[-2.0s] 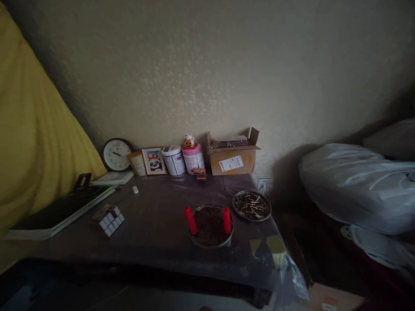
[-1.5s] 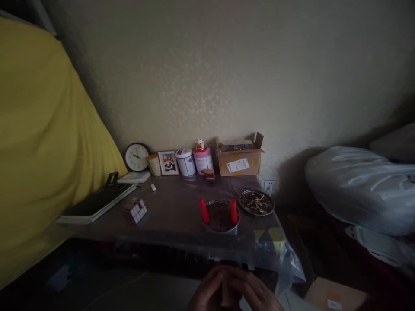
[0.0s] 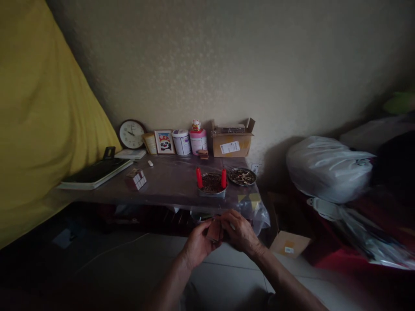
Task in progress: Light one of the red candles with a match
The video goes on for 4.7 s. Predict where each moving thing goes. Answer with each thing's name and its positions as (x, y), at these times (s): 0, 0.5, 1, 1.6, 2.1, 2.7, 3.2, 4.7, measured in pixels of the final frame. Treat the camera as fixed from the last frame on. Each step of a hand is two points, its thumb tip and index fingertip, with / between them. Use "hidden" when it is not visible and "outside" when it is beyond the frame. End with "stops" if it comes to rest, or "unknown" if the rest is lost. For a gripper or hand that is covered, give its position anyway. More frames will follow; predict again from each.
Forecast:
small matchbox: (215, 231) (214, 238) (212, 237) (213, 241) (210, 230) (207, 229) (210, 224) (215, 220)
left hand: (211, 220)/(218, 222) (215, 226)/(220, 231) (213, 226)/(218, 219) (216, 227)/(222, 225) (209, 221)/(215, 216) (208, 220)/(210, 221) (207, 218)/(212, 216) (214, 220)/(215, 216)
right hand: (224, 220)/(218, 221) (222, 227)/(218, 229) (226, 227)/(223, 229) (222, 229)/(218, 230) (225, 218)/(224, 218) (210, 239)/(211, 226) (214, 231)/(214, 222) (229, 213)/(227, 212)

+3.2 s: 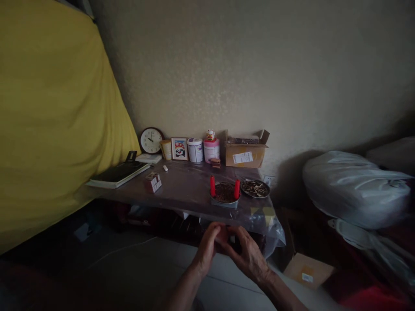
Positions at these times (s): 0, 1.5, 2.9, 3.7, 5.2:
small matchbox: (222, 235) (227, 231) (221, 226) stops
wooden match: hidden (236, 226) (234, 219) (262, 207) (250, 186)
right hand: (226, 243)/(225, 233) (242, 225)/(239, 224) (243, 228)/(236, 223) (270, 211)/(266, 212) (257, 190)/(256, 190)

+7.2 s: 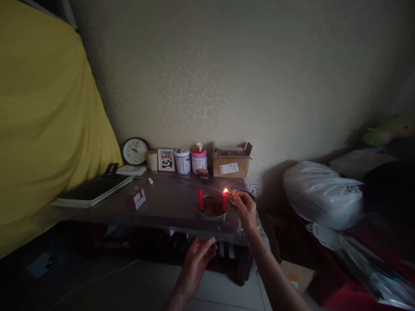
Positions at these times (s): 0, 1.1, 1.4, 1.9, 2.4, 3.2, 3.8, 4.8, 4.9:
small matchbox: (211, 242) (245, 234) (230, 235) (225, 238) (223, 243) (219, 243) stops
wooden match: (229, 193) (272, 207) (265, 209) (249, 201) hidden hidden hidden hidden hidden
left hand: (208, 241)/(210, 242) (240, 232)/(243, 236) (225, 230)/(229, 234) (220, 233)/(223, 237) (223, 240)/(223, 240) (223, 243)/(223, 237) (223, 243)/(223, 237) (214, 233)/(219, 235) (215, 234)/(221, 237)
right hand: (235, 194)/(234, 195) (275, 208)/(275, 210) (268, 210)/(268, 211) (252, 202)/(252, 203) (234, 227)/(231, 229) (225, 248)/(220, 241) (225, 249)/(220, 240) stops

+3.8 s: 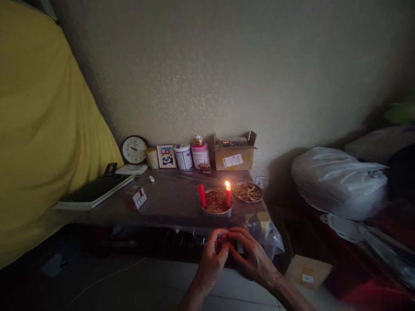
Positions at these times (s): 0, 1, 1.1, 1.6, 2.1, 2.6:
left hand: (230, 243)/(230, 235) (219, 232)/(225, 233) stops

